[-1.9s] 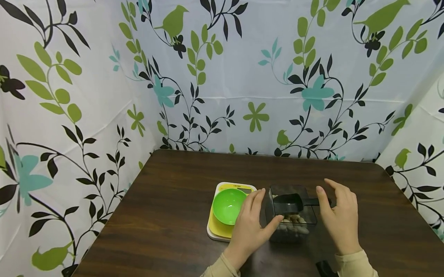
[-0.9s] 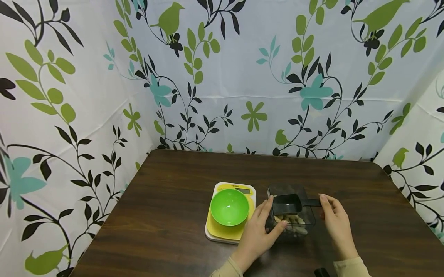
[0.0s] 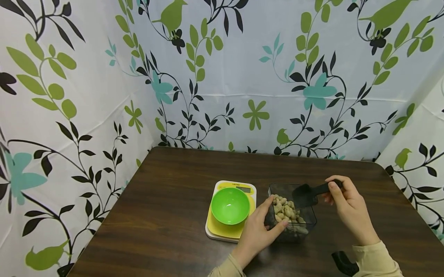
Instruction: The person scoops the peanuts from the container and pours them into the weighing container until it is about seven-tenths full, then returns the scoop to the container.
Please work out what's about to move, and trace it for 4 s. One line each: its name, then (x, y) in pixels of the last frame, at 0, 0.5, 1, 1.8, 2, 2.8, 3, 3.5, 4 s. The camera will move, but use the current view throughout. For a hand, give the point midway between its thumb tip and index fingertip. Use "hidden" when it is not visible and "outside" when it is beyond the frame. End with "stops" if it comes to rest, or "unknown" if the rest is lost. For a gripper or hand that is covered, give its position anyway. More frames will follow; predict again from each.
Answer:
black plastic scoop: (310, 194) (305, 197) stops
right hand: (322, 183) (307, 189) (312, 190) (313, 188) (314, 189) (316, 192) (316, 193) (321, 193) (315, 197)

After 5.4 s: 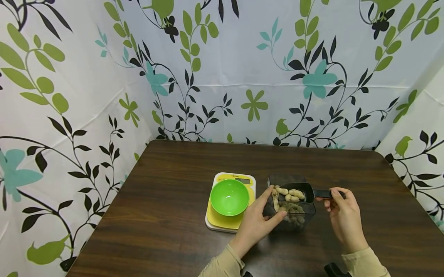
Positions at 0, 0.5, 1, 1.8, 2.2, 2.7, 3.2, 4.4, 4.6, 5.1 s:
black plastic scoop: (308, 192) (308, 187) (284, 180) (257, 184) (253, 187) (251, 190) (253, 189) (306, 184) (305, 188) (298, 192)
left hand: (275, 197) (271, 192) (245, 182) (220, 192) (223, 198) (222, 198) (224, 193) (275, 191) stops
right hand: (328, 189) (329, 184) (305, 175) (275, 176) (268, 178) (262, 185) (268, 179) (321, 173) (315, 175) (304, 180)

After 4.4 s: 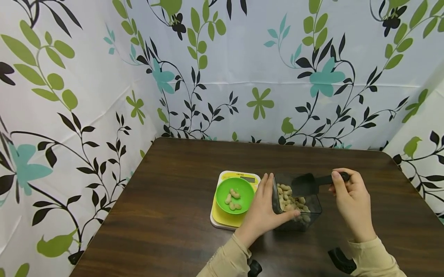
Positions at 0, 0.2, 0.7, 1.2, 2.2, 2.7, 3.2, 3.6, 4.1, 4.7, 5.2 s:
black plastic scoop: (314, 183) (312, 187) (304, 191) (309, 189) (308, 190) (306, 192) (306, 193) (305, 193) (305, 193) (305, 196) (304, 192)
right hand: (328, 172) (322, 174) (311, 179) (311, 181) (316, 181) (314, 179) (316, 185) (320, 187) (317, 187) (319, 191) (320, 184)

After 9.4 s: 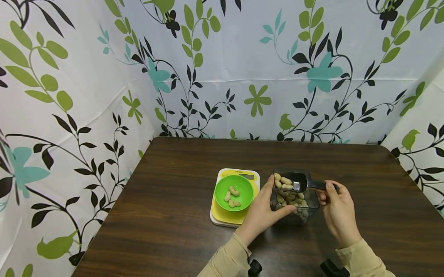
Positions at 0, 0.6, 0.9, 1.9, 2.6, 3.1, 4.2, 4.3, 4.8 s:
black plastic scoop: (303, 182) (306, 181) (304, 179) (267, 175) (261, 179) (259, 182) (290, 166) (296, 165) (313, 170)
right hand: (323, 181) (327, 181) (326, 177) (287, 169) (277, 171) (274, 174) (310, 158) (317, 156) (332, 159)

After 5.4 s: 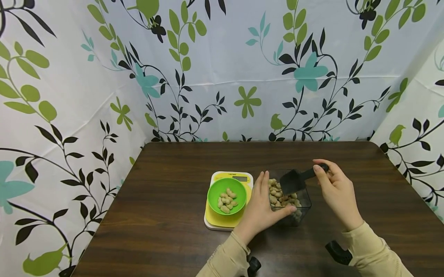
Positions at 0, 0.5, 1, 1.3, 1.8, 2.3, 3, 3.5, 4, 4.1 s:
black plastic scoop: (300, 178) (295, 186) (292, 189) (292, 188) (290, 189) (289, 188) (288, 192) stops
right hand: (309, 164) (300, 170) (296, 179) (297, 177) (295, 175) (295, 176) (300, 185) (304, 182) (307, 182) (307, 183)

